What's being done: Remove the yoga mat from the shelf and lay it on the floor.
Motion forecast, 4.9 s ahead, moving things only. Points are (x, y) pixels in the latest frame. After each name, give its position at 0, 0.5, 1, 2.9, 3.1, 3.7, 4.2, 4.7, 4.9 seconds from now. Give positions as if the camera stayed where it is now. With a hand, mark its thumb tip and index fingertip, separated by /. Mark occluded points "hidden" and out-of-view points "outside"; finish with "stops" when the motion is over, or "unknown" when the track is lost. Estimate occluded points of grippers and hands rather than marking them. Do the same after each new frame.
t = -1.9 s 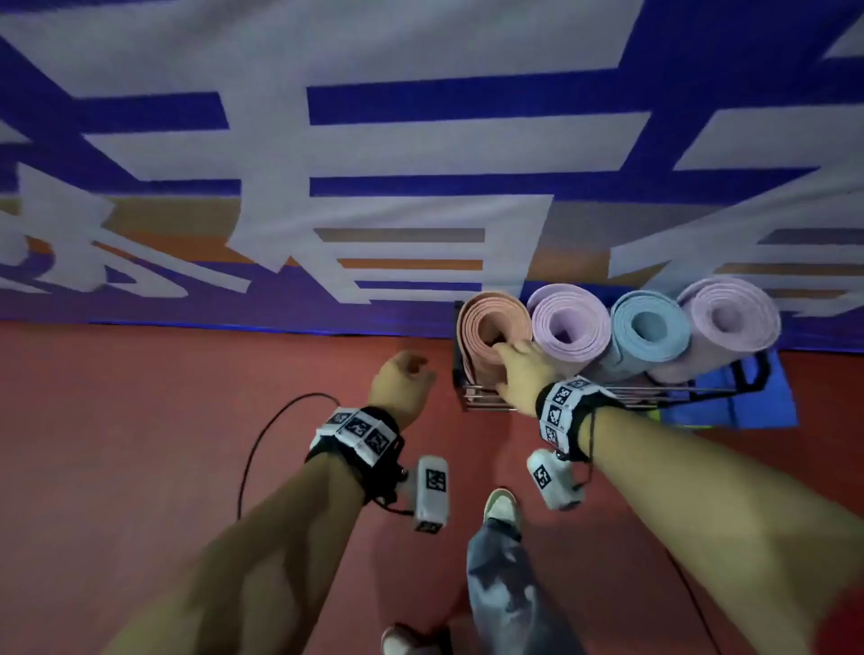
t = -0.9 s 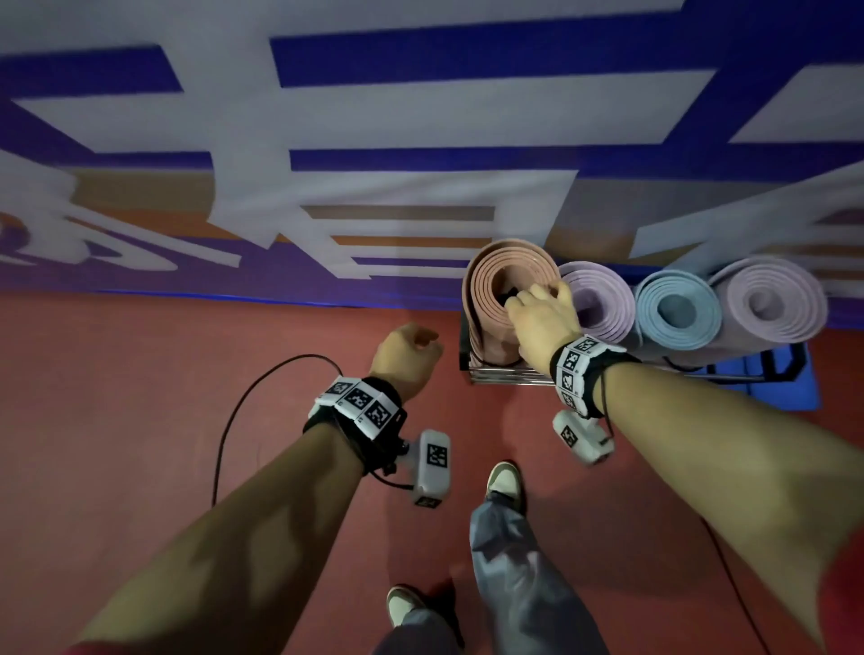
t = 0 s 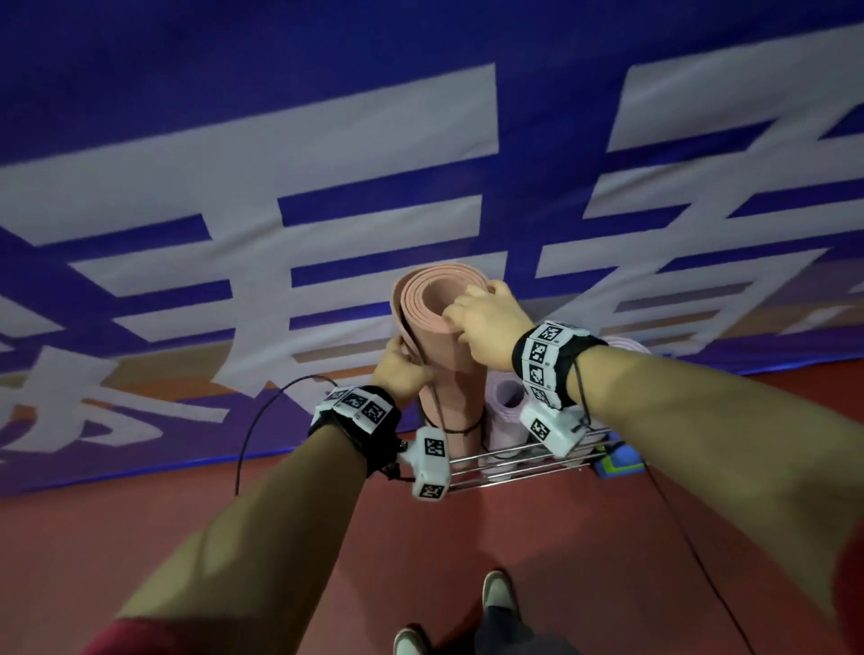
rolled salmon-pink yoga mat: (452, 371) (459, 346) (456, 327) hidden hidden outside outside outside outside
left hand: (433, 380)/(415, 346) (443, 288)/(393, 253) (477, 315)/(386, 228) unknown
right hand: (471, 334)/(456, 329) (464, 228)/(462, 229) (423, 17)/outside unknown

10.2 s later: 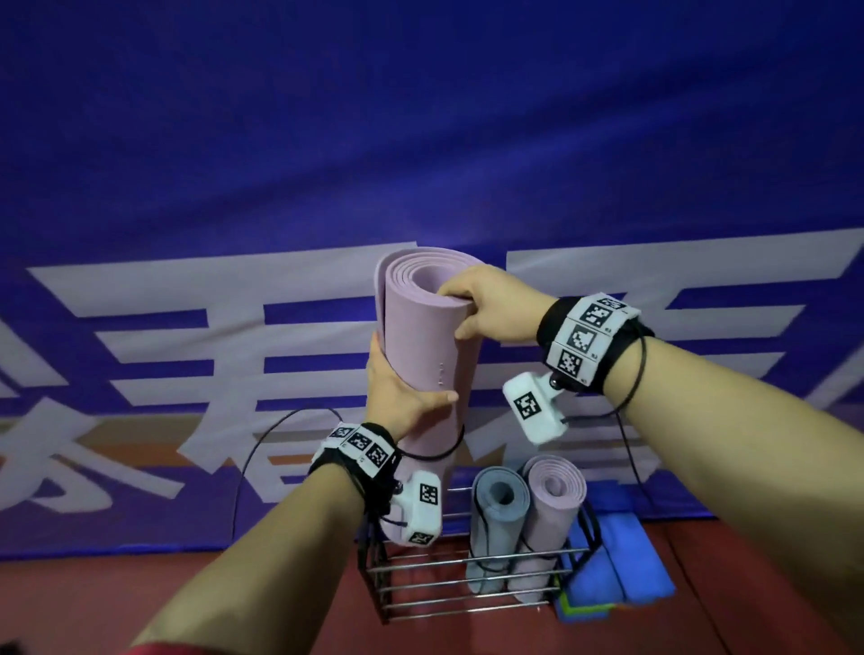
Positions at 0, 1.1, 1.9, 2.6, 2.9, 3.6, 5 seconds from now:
rolled lilac yoga mat: (425, 392) (631, 569) outside hidden hidden hidden outside
left hand: (461, 393)/(391, 333) outside/(603, 518) unknown
right hand: (458, 338)/(442, 318) (759, 581)/(750, 499) unknown

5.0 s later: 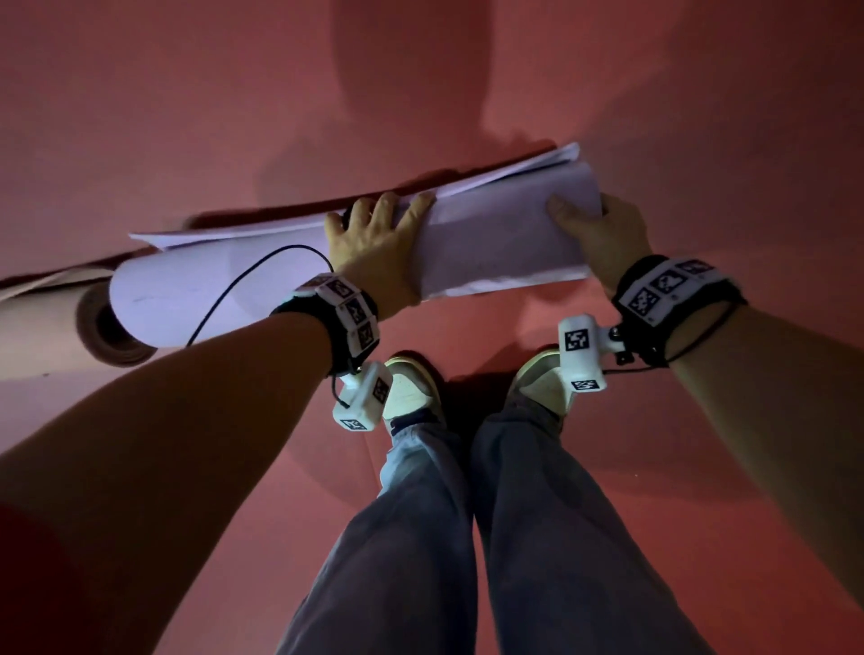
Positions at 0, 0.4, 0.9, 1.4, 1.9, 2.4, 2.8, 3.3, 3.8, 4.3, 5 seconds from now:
rolled lilac yoga mat: (367, 259) (366, 256) (352, 271) stops
left hand: (421, 301)/(420, 196) (424, 303)/(424, 191) (460, 153)/outside unknown
right hand: (551, 200)/(556, 208) (550, 198)/(567, 209) (679, 36)/(698, 83) unknown

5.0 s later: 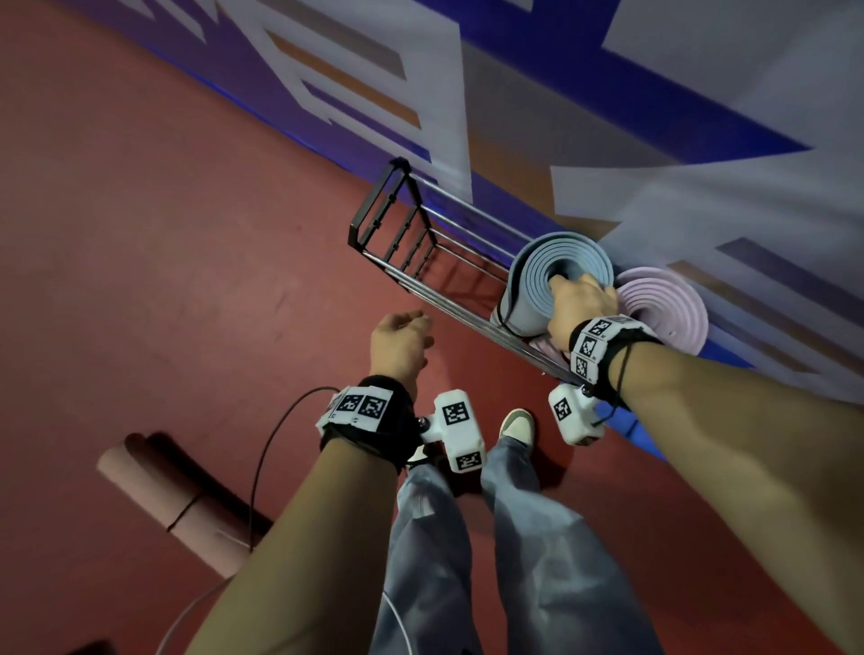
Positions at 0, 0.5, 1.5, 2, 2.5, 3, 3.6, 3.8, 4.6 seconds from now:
rolled light blue yoga mat: (543, 290) (551, 257) outside outside outside outside outside outside outside
left hand: (425, 318)/(425, 314) (453, 294)/(456, 288) unknown
right hand: (562, 317)/(558, 294) (594, 275)/(596, 241) unknown

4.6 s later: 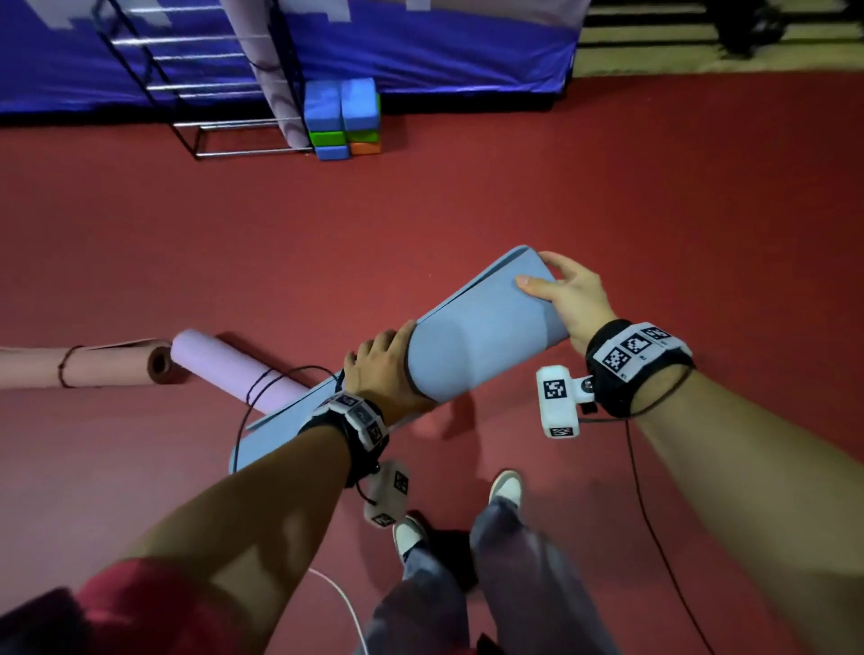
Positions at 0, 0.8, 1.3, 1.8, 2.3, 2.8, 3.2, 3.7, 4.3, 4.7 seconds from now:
rolled lilac yoga mat: (257, 386) (257, 386) (257, 386) (257, 386) (257, 386) (257, 386) (257, 386) (262, 387) (276, 350) (251, 370)
rolled light blue yoga mat: (405, 371) (447, 346) (425, 343) (430, 336) (453, 337) (454, 334) (434, 333) stops
left hand: (445, 401)/(413, 321) (480, 356)/(474, 312) (449, 349)/(449, 317) (459, 340)/(459, 314) (482, 340)/(482, 315) (442, 343)/(442, 326) (359, 390)/(342, 380) (318, 419)/(303, 428) (343, 357)/(334, 364) (351, 358)/(341, 361)
right hand: (512, 282)/(528, 260) (531, 305)/(522, 284) (469, 345)/(460, 315) (475, 340)/(468, 317) (498, 340)/(491, 317) (469, 340)/(463, 320) (395, 364)/(382, 348) (346, 412)/(335, 399) (354, 349)/(343, 334) (372, 343)/(366, 325)

